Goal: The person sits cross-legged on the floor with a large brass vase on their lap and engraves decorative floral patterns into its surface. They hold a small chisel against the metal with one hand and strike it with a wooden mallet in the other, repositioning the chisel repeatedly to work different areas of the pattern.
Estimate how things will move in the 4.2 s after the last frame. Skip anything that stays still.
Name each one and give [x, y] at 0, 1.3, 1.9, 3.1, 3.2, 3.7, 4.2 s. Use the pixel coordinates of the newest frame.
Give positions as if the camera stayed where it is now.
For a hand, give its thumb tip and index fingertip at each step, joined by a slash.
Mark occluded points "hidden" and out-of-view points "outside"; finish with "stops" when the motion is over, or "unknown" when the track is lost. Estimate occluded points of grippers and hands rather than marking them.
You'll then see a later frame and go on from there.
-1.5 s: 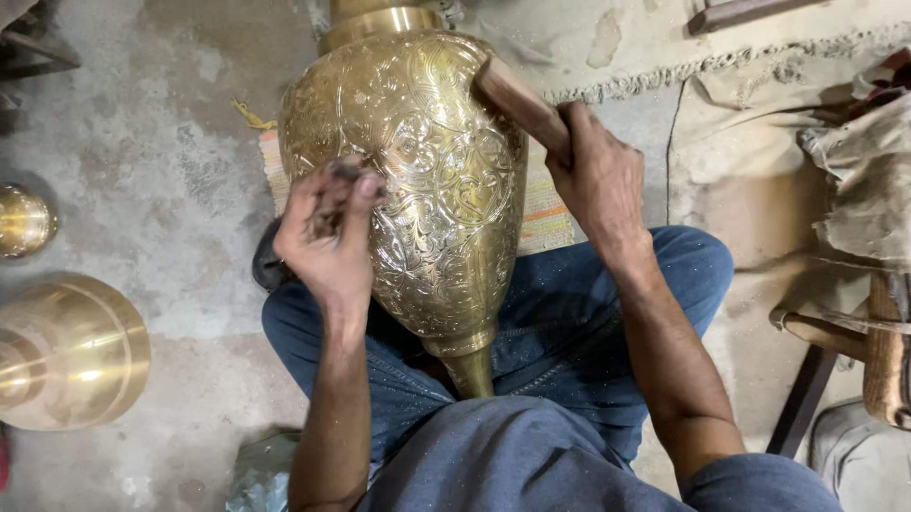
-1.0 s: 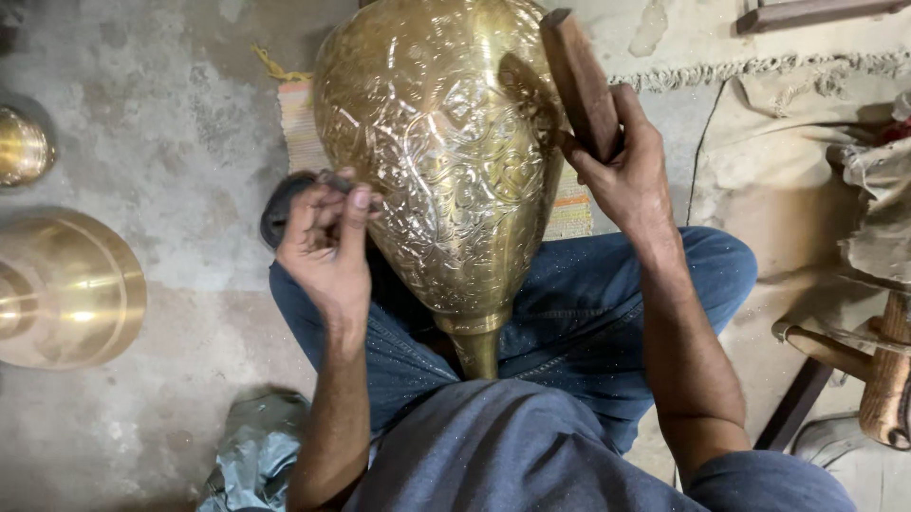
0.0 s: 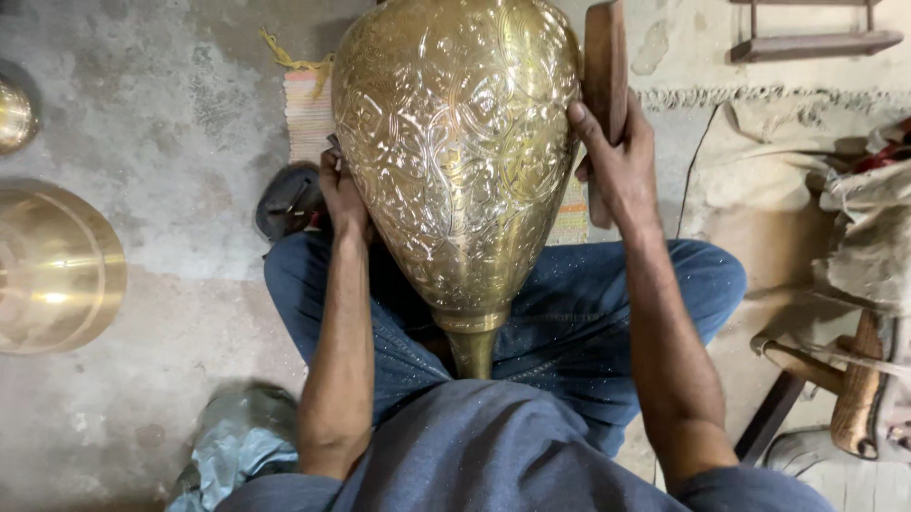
small metal chisel: [335, 145] [420, 149] [429, 193] [305, 134] [302, 141] [417, 182] [421, 187]
wooden mallet stick: [605, 102] [576, 107] [543, 94] [605, 108] [604, 109] [603, 100] [579, 103]
left hand: [332, 134]/[338, 125] [434, 161]/[408, 126] [441, 199]/[420, 167] [317, 138]/[317, 139] [317, 143]/[318, 139] [431, 195]/[413, 160] [435, 196]/[413, 159]
right hand: [571, 111]/[593, 90] [597, 125]/[615, 85] [575, 122]/[591, 92] [585, 106]/[583, 97] [582, 112]/[586, 97] [603, 124]/[631, 92] [588, 135]/[609, 99]

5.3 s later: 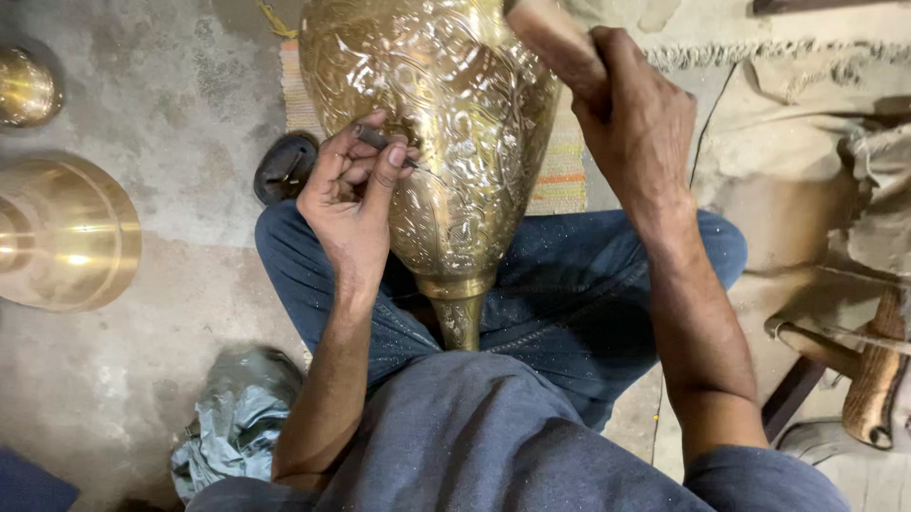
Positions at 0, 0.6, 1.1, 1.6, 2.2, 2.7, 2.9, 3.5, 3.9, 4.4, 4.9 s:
small metal chisel: [382, 144] [394, 133] [364, 134] [385, 152] [386, 84] [366, 87] [371, 61] [263, 79] [330, 106] [292, 106] [454, 69]
wooden mallet stick: [567, 54] [553, 50] [535, 54] [542, 61] [548, 48] [584, 13] [580, 12] [597, 14] [576, 40] [600, 78] [523, 60]
left hand: [394, 149]/[371, 118] [410, 147]/[387, 109] [379, 140]/[357, 104] [397, 156]/[375, 118] [402, 98]/[374, 57] [383, 95]/[354, 53] [390, 74]/[358, 29] [291, 92]/[279, 67] [336, 100]/[347, 101] [309, 104]/[310, 106] [452, 96]/[453, 56]
right hand: [588, 75]/[599, 47] [574, 85]/[582, 39] [560, 76]/[573, 44] [568, 98]/[579, 51] [572, 82]/[588, 45] [581, 55]/[612, 7] [578, 59]/[612, 10] [568, 66]/[605, 25] [532, 84]/[577, 44] [569, 83]/[580, 69] [555, 111]/[563, 35]

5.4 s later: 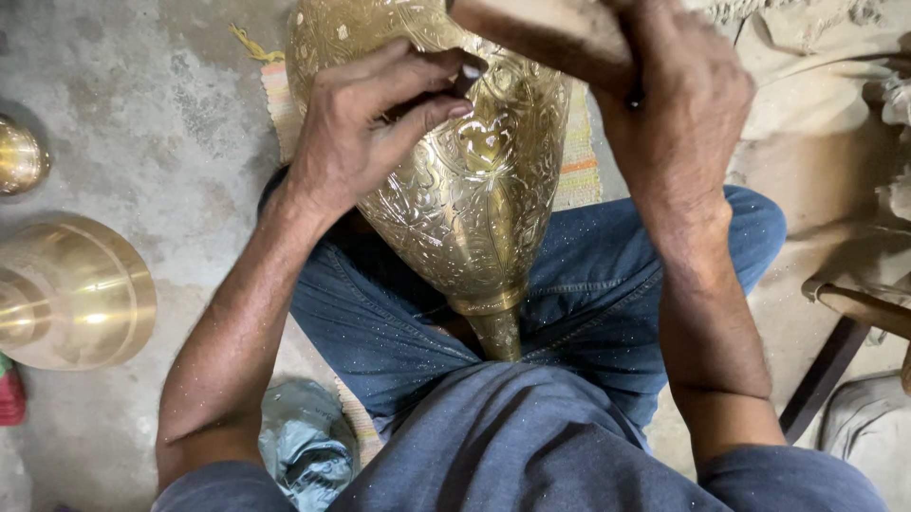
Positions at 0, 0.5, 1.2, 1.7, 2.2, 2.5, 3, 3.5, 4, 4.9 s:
wooden mallet stick: [564, 37] [562, 48] [580, 40] [577, 44] [635, 48] [555, 57] [665, 51] [642, 49] [554, 56] [534, 50]
left hand: [459, 112]/[457, 75] [457, 114]/[458, 73] [459, 108]/[455, 64] [458, 112]/[465, 63] [454, 105]/[458, 57] [456, 108]/[449, 67] [454, 100]/[460, 53] [449, 107]/[459, 58] [457, 106]/[455, 70] [466, 105]/[461, 59]
right hand: [610, 67]/[627, 17] [623, 52]/[635, 20] [653, 65]/[656, 19] [635, 73]/[640, 16] [623, 67]/[639, 30] [609, 71]/[633, 43] [605, 60]/[641, 69] [603, 47]/[642, 30] [631, 74]/[635, 36] [584, 73]/[596, 44]

